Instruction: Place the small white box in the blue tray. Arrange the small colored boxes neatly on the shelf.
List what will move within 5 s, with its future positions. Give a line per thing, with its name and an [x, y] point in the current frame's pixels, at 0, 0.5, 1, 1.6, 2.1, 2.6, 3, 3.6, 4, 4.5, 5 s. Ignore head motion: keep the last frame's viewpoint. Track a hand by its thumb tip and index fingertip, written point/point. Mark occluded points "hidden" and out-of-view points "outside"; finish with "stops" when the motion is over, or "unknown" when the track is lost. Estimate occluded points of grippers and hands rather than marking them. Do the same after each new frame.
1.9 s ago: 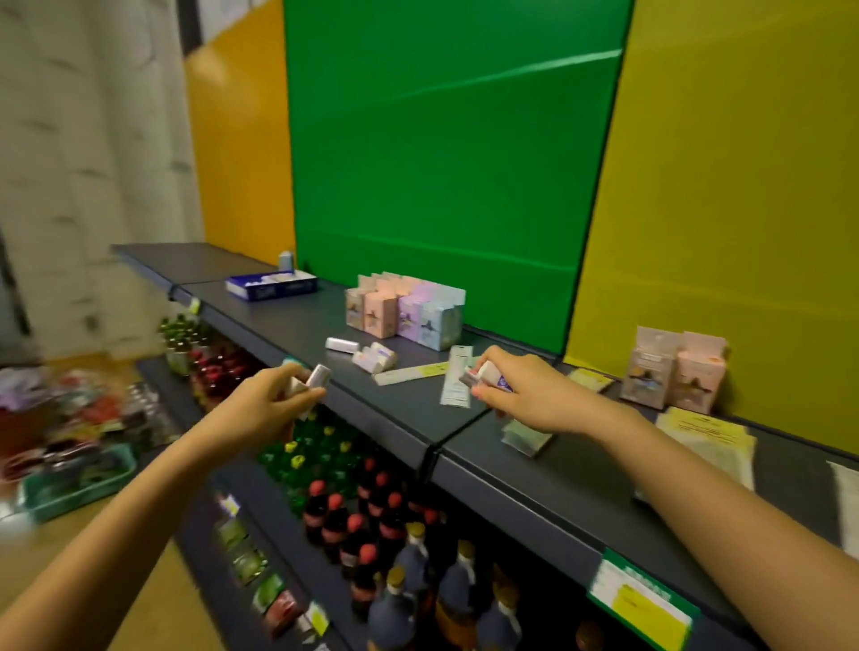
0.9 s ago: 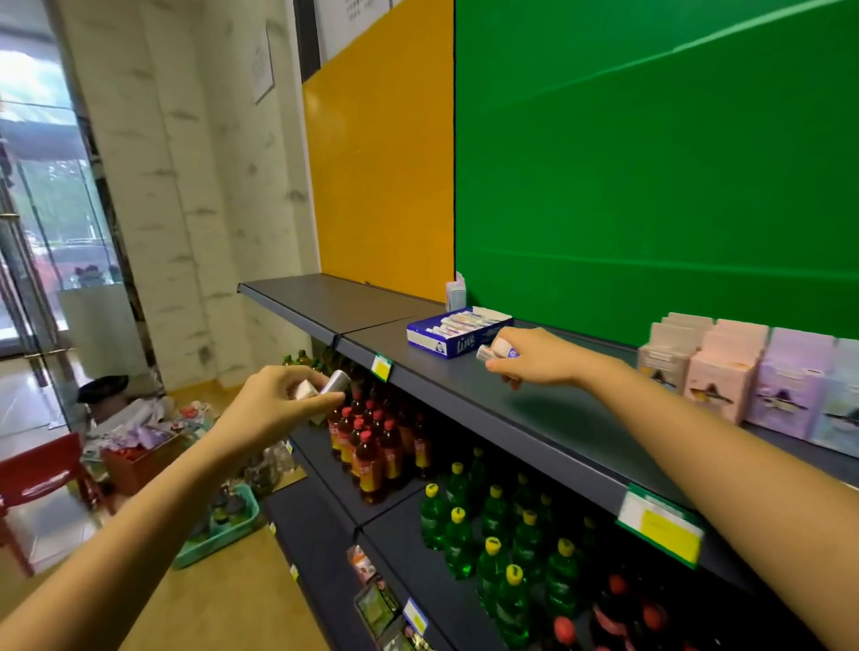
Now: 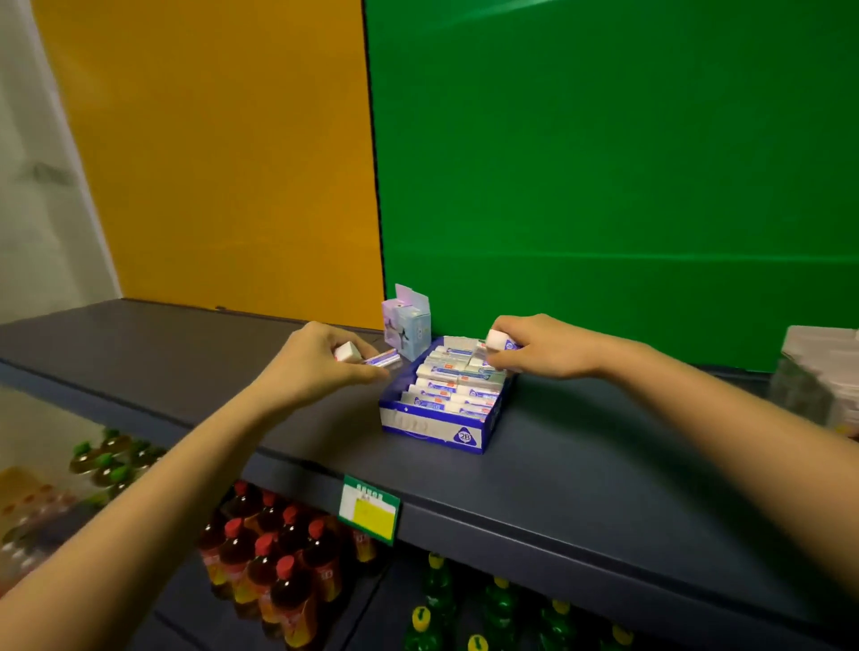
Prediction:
first pair of small white erasers: [366, 356] [425, 360] [438, 370] [420, 341] [419, 362] [426, 379] [434, 390] stops
second pair of small white erasers: [497, 345] [502, 368] [498, 386] [498, 362] [488, 396] [480, 397] [479, 400] [488, 404] stops
purple star-window box: [395, 319] [395, 319] [395, 319] [395, 319] [395, 319] [395, 319] [395, 319] [395, 319] [395, 319] [398, 316] [383, 275]
light blue star-window box: [415, 328] [415, 328] [415, 328] [415, 328] [415, 328] [415, 328] [415, 328] [415, 328] [415, 328] [411, 328] [421, 277]
left hand: [389, 372]/[383, 369] [433, 379]/[429, 364] [436, 386]/[441, 368] [428, 346]/[428, 349] [415, 364]/[432, 353] [426, 382]/[434, 367] [424, 386]/[437, 377] [404, 335]/[405, 341] [389, 326]/[379, 287] [392, 342]/[405, 309] [388, 280]/[386, 254]
right hand: [481, 358]/[492, 353] [466, 369]/[477, 366] [462, 385]/[460, 371] [453, 361]/[463, 353] [448, 394]/[450, 370] [457, 390]/[457, 385] [462, 393]/[461, 387] [440, 351]/[451, 362] [404, 324]/[437, 302] [401, 328]/[432, 310] [414, 275]/[441, 260]

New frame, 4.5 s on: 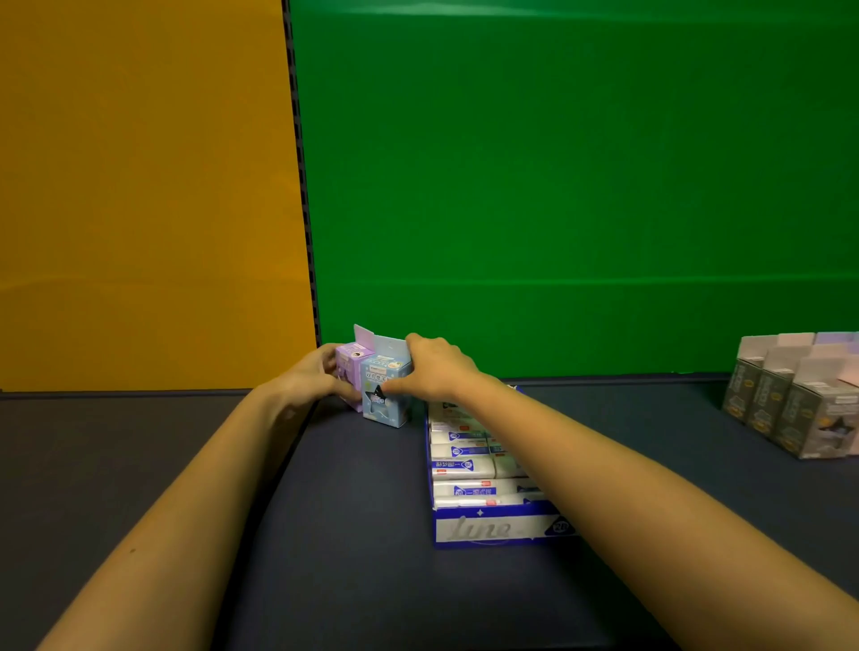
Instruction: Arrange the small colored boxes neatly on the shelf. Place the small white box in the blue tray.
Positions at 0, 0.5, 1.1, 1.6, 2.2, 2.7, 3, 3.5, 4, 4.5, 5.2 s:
purple star-window box: [352, 368] [357, 323] outside outside outside outside outside outside outside stops
light blue star-window box: [387, 384] [437, 324] outside outside outside outside outside outside outside stops
left hand: [358, 405]/[359, 358] [365, 327]/[349, 291] [850, 366]/[838, 296] outside outside outside outside outside outside outside outside
right hand: [379, 387]/[408, 357] [427, 321]/[445, 298] outside outside outside outside outside outside outside outside outside

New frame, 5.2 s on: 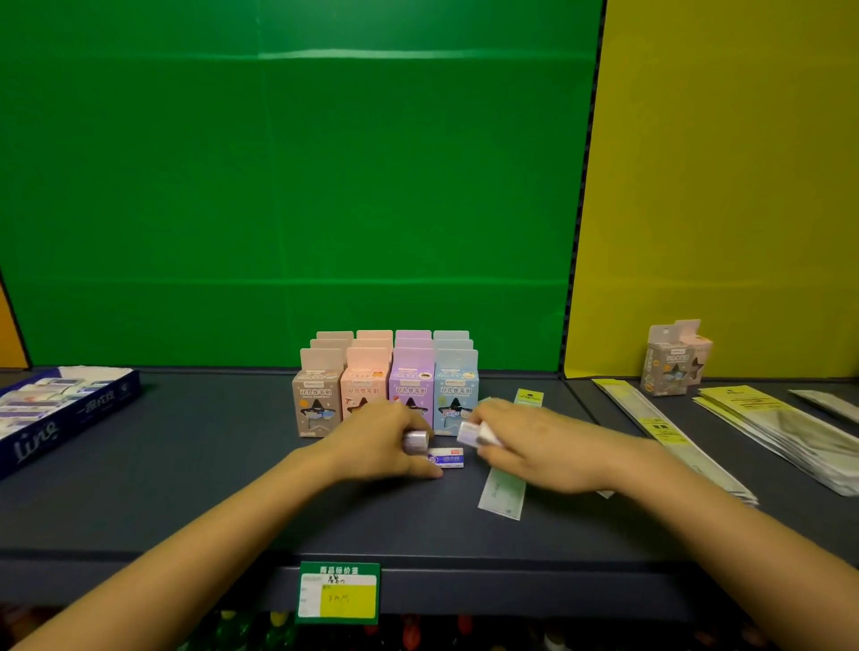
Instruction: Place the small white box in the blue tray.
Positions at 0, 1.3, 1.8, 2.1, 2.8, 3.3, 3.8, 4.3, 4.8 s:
white eraser with red logo: [415, 440] outside outside outside outside outside outside outside outside
white eraser with blue sleeve: [444, 458] outside outside outside outside outside outside outside hidden
pair of white erasers with red logos: [478, 435] [121, 434] [26, 408] [28, 385] [19, 401] [24, 418] [28, 424] [13, 409] outside
left hand: [446, 466]/[429, 449] outside outside outside outside outside outside outside outside
right hand: [471, 446]/[476, 438] [79, 448]/[84, 433] outside outside outside outside outside outside outside

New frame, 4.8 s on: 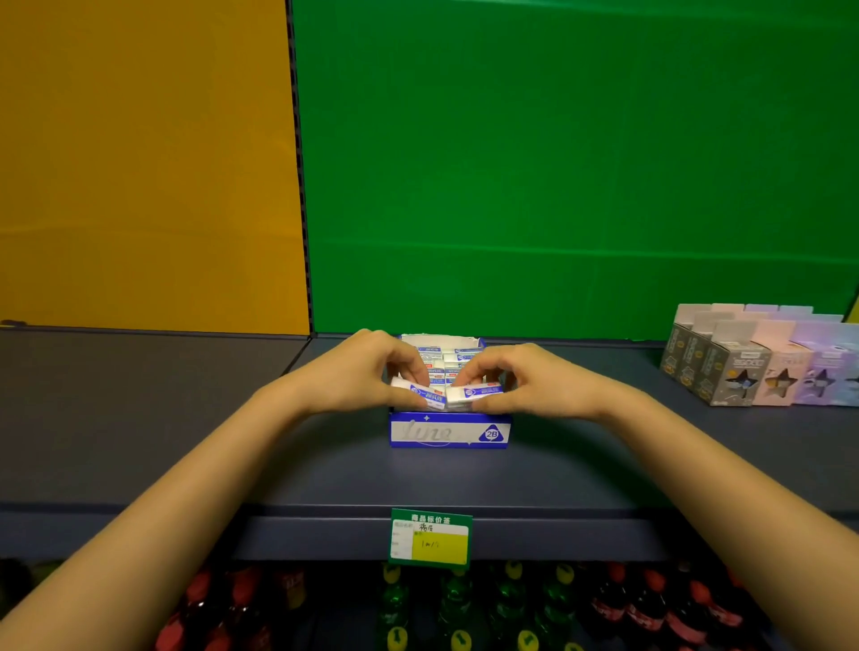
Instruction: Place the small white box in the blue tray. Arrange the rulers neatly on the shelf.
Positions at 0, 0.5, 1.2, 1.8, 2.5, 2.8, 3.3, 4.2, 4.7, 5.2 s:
white eraser with red logo: [420, 393] [427, 401] [430, 409] [431, 408] [425, 407] [425, 407] [425, 407] hidden hidden hidden
left hand: [428, 400]/[432, 383] [425, 404]/[431, 388] [423, 404]/[430, 397] [425, 405]/[433, 401] [415, 385]/[438, 377] [426, 378]/[428, 357] [444, 343]/[441, 338] outside outside outside
right hand: [468, 402]/[452, 386] [482, 411]/[469, 400] [487, 413]/[471, 400] [480, 407]/[469, 400] [489, 381]/[465, 372] [467, 371]/[458, 356] [523, 369]/[512, 351] outside outside outside

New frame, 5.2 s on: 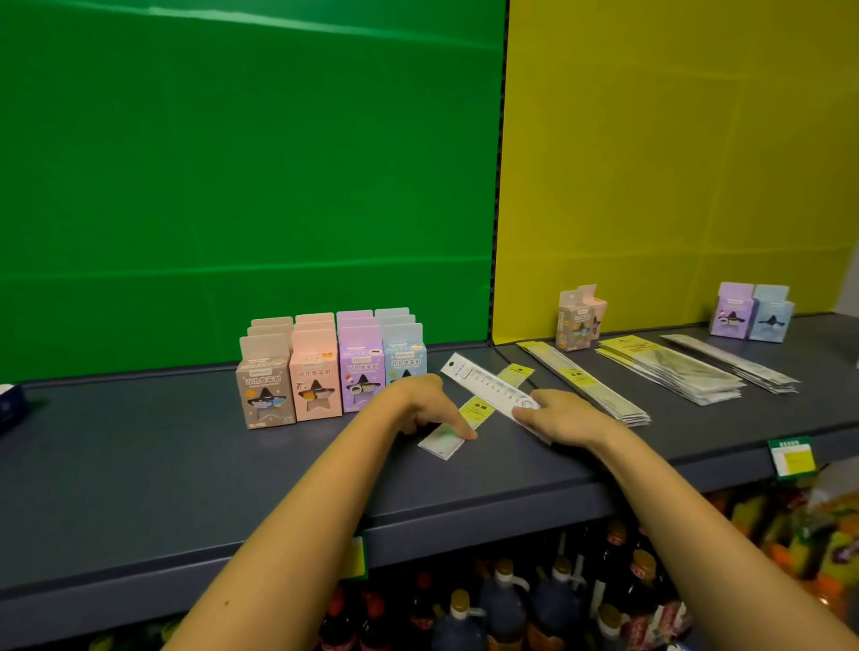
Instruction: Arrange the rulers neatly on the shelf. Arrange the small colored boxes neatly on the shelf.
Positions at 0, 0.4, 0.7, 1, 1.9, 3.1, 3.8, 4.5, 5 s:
clear ruler with yellow label: [476, 409] [485, 395] [503, 345] [590, 353] [587, 379] [575, 379] stops
ruler in white sleeve: [494, 391] [513, 378] [609, 335] [727, 312] [748, 356] [724, 355] stops
brown star-window box: [574, 322] [574, 322] [574, 322] [574, 322] [574, 322] [574, 322] [575, 321] [592, 290] [476, 432]
pink star-window box: [595, 314] [595, 314] [595, 314] [595, 314] [595, 314] [595, 314] [595, 312] [658, 274] [607, 359]
left hand: [475, 435]/[439, 414] [474, 419]/[453, 417] [492, 356]/[505, 374] [587, 368]/[597, 388] [590, 378]/[577, 402] [606, 346]/[554, 348] [587, 328]/[561, 297] [599, 304]/[576, 277] [495, 455]/[453, 411]
right hand: [514, 404]/[523, 409] [530, 387]/[537, 409] [633, 351]/[632, 367] [730, 333]/[731, 344] [773, 355]/[754, 349] [723, 333]/[730, 331] [597, 313]/[583, 279] [644, 285]/[647, 256] [594, 371]/[567, 324]

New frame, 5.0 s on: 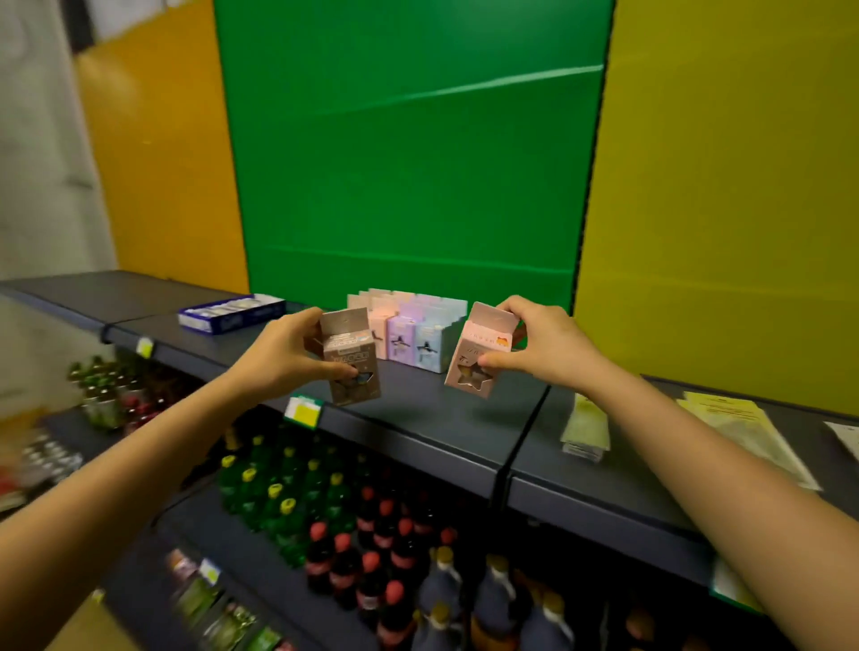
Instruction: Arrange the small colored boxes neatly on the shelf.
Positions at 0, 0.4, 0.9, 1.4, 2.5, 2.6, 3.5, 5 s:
brown star-window box: [350, 358] [186, 360] [120, 329] [189, 287] [313, 324] [314, 324] [300, 317] hidden
pink star-window box: [481, 352] [332, 344] [252, 320] [266, 288] [322, 324] [323, 324] [321, 324] hidden
left hand: [350, 374]/[339, 339] [189, 372]/[183, 334] [123, 337]/[111, 312] [192, 292]/[181, 274] [317, 332]/[319, 298] [319, 333]/[321, 299] [308, 302]/[324, 277] [833, 418]/[809, 406]
right hand: [471, 359]/[484, 321] [326, 349]/[347, 321] [245, 322]/[269, 299] [265, 288]/[282, 270] [339, 334]/[357, 309] [341, 333]/[358, 306] [367, 321]/[385, 292] outside

